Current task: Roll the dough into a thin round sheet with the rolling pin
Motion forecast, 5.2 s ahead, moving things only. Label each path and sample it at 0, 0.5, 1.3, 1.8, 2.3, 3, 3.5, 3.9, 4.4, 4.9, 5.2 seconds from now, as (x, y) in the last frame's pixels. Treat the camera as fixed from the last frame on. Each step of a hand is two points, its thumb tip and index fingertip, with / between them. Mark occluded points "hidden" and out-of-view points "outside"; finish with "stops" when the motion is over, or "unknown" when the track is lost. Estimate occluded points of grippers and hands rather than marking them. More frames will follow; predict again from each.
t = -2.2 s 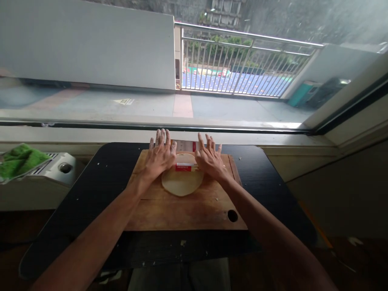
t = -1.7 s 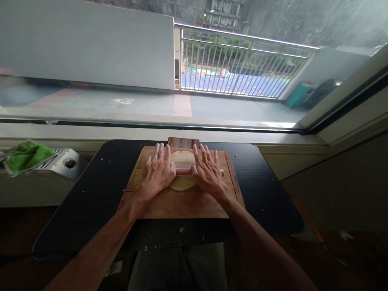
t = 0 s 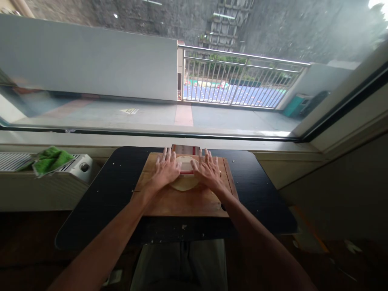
wooden rolling pin with red and white label: (187, 174) (187, 185) (187, 176) (187, 169) (187, 164) (188, 161) (188, 157) (188, 161) (190, 170) (209, 173) (210, 164)
left hand: (179, 162)/(175, 152) (178, 184)/(179, 169) (177, 167)/(177, 156) (179, 154)/(178, 139) (180, 146)/(175, 134) (180, 142)/(176, 133) (181, 135)/(178, 127) (182, 143)/(177, 134) (181, 155)/(181, 152) (184, 160)/(178, 159) (180, 172)/(172, 169)
right hand: (192, 161)/(199, 150) (193, 187)/(195, 169) (198, 170)/(200, 156) (196, 152)/(199, 141) (195, 145)/(198, 135) (196, 140)/(198, 133) (195, 134)/(196, 129) (192, 143)/(193, 135) (191, 172)/(191, 166) (218, 177)/(217, 173) (217, 170)/(219, 169)

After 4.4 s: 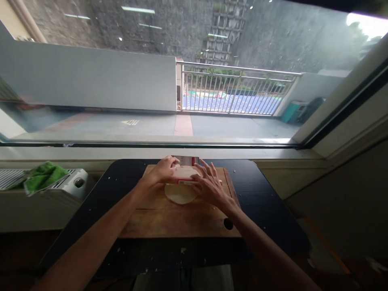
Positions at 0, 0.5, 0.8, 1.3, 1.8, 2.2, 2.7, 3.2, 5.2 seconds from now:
wooden rolling pin with red and white label: (189, 182) (209, 185) (209, 175) (195, 185) (191, 186) (193, 180) (188, 193) (192, 181) (208, 163)
flat round dough sheet: (182, 186) (184, 184) (181, 190) (183, 199) (183, 199) (183, 199) (183, 199) (183, 199) hidden
left hand: (179, 166)/(180, 163) (182, 172)/(177, 170) (179, 184)/(170, 181) (171, 161)/(168, 162) (175, 174)/(178, 162) (182, 165)/(183, 153) (175, 184)/(178, 174) (185, 165)/(182, 156) unknown
right hand: (190, 184)/(190, 178) (218, 189)/(217, 185) (217, 182)/(219, 180) (196, 189)/(195, 186) (201, 181)/(200, 165) (202, 164)/(203, 155) (197, 189)/(201, 171) (200, 168)/(203, 155) (212, 177)/(212, 176)

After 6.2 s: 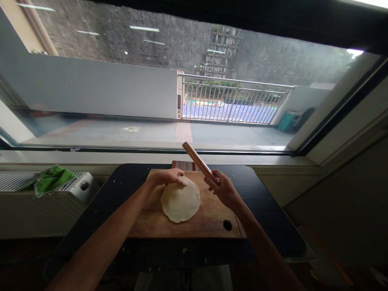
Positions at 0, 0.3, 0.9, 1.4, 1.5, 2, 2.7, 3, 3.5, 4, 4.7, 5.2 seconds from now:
wooden rolling pin with red and white label: (202, 165) (207, 164) (191, 188) (189, 199) (189, 196) (190, 187) (190, 189) (189, 185) (189, 192) (188, 182) (189, 188) (189, 178)
flat round dough sheet: (181, 200) (185, 191) (184, 203) stops
left hand: (189, 187)/(184, 181) (187, 178)/(182, 175) (160, 174)/(157, 180) (172, 179)/(174, 173) (170, 176)/(172, 173) (174, 165)/(175, 164) (172, 170)/(171, 164) (173, 165)/(172, 162) (174, 174)/(173, 168) (175, 159)/(176, 158) (173, 173)/(173, 169) (175, 160)/(175, 161)
right hand: (204, 177)/(205, 176) (210, 178)/(210, 178) (195, 197)/(195, 191) (199, 190)/(198, 177) (199, 187)/(199, 175) (201, 168)/(200, 163) (200, 171)/(201, 161) (199, 169)/(200, 159) (199, 179)/(202, 166) (198, 161)/(200, 153) (200, 177)/(200, 165) (199, 158)/(199, 153)

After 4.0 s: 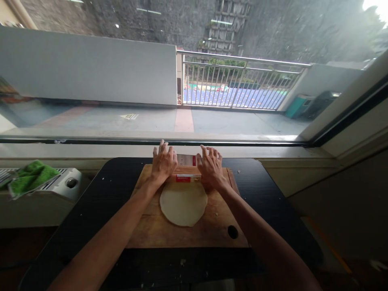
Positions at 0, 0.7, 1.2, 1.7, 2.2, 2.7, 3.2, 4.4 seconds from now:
wooden rolling pin with red and white label: (188, 178) (189, 186) (189, 173) (189, 183) (189, 174) (189, 178) (189, 177) (196, 163)
left hand: (173, 152)/(174, 151) (170, 169)/(170, 164) (173, 154)/(173, 154) (172, 172)/(173, 164) (173, 157)/(174, 154) (173, 165)/(173, 160) (173, 164)/(173, 159) (157, 146)/(161, 143)
right hand: (200, 155)/(201, 146) (201, 174)/(202, 160) (201, 151)/(201, 145) (200, 176)/(200, 161) (198, 155)/(199, 146) (198, 167)/(197, 154) (197, 166)/(198, 154) (203, 168)/(199, 163)

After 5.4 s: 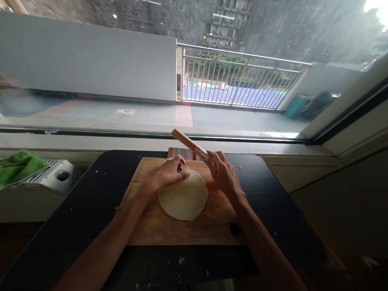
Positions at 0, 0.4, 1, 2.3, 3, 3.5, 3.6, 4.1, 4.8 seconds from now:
left hand: (188, 173)/(184, 166) (186, 169)/(187, 167) (187, 171)/(188, 169) (188, 169)/(186, 171) (185, 169)/(186, 171) (184, 168)/(185, 172) (182, 168)/(185, 171) (180, 172)/(189, 173) (186, 172)/(190, 174)

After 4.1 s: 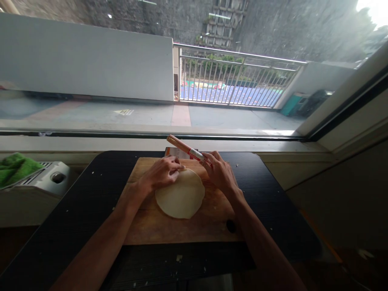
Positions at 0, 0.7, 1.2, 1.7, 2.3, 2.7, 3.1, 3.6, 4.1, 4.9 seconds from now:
wooden rolling pin with red and white label: (195, 154) (195, 154) (195, 154) (191, 170) (190, 169) (187, 165) (189, 170) (190, 164) stops
left hand: (177, 171)/(186, 172) (183, 171)/(187, 173) (182, 171)/(185, 174) (167, 151)/(169, 156) (172, 152)/(172, 151) (174, 151)/(174, 144) (173, 161)/(175, 151) (174, 151)/(177, 142) (174, 157)/(176, 152) (173, 154)/(174, 147)
right hand: (202, 161)/(200, 155) (201, 161)/(199, 156) (201, 161)/(200, 156) (196, 172)/(191, 167) (195, 154)/(195, 145) (196, 153)/(195, 142) (197, 162)/(194, 148) (194, 151)/(194, 141) (196, 158)/(193, 146) (197, 157)/(194, 144)

